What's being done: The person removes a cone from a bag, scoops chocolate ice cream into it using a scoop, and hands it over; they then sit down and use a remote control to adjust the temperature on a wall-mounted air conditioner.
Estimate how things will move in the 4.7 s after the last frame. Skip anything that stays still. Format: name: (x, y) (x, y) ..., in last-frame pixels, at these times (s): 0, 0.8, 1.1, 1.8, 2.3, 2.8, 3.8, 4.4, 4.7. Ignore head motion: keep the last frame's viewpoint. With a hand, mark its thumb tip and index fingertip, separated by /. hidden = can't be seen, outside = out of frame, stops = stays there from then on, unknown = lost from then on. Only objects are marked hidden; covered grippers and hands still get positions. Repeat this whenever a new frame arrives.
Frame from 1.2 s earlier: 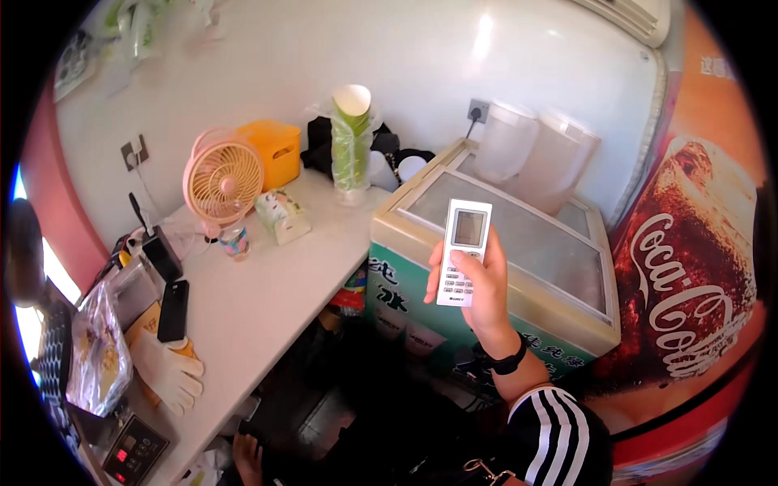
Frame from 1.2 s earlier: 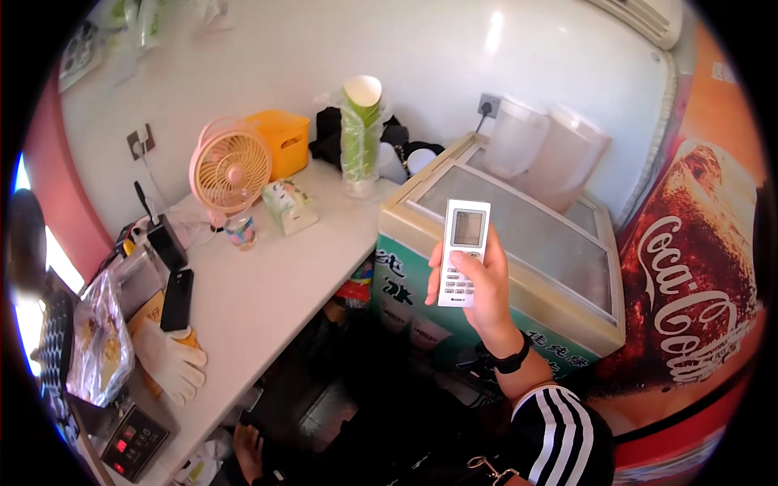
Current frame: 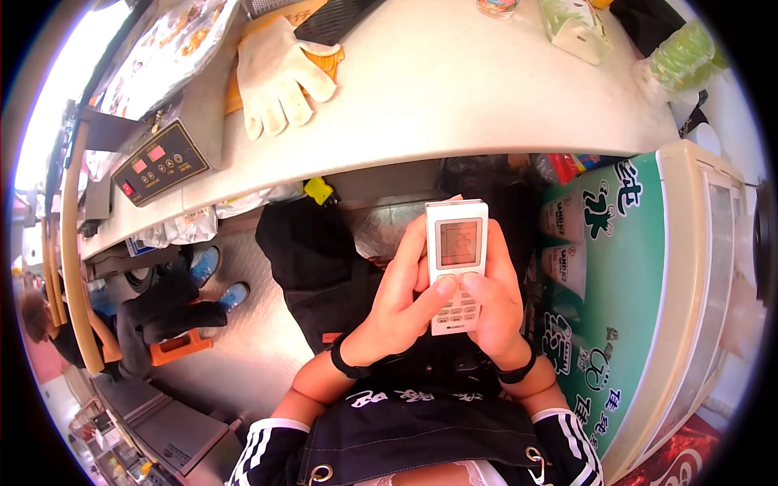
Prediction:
white air conditioner remote control: (457, 267) (485, 252) (675, 262) (721, 356) (723, 358) (723, 359) stops
left hand: (452, 279)/(448, 202) (445, 273)/(451, 193) (385, 217)/(405, 192) (306, 181)/(316, 173) stops
right hand: (468, 272)/(450, 223) (490, 273)/(493, 201) (668, 267)/(693, 218) unknown

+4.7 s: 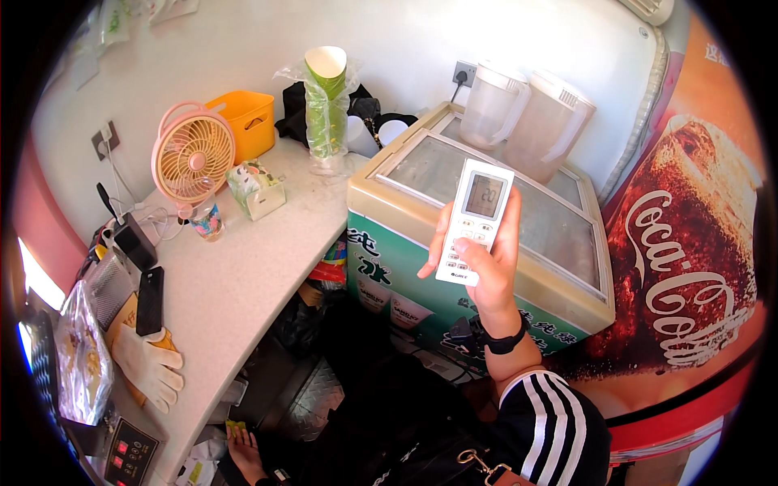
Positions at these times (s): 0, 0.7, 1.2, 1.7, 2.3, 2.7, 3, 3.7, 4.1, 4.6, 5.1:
white air conditioner remote control: (475, 222) (478, 217) (484, 218) (494, 210) (496, 209) (434, 207) (378, 216) (410, 221) (419, 230) (328, 241) (238, 261)
right hand: (461, 236)/(488, 172) (466, 223)/(489, 170) (472, 229)/(501, 167) (480, 221)/(511, 153) (484, 222)/(506, 158) (422, 223)/(438, 173) (365, 236)/(380, 182) (397, 244)/(414, 172) (402, 250)/(429, 180) (319, 254)/(326, 220) (239, 263)/(237, 242)

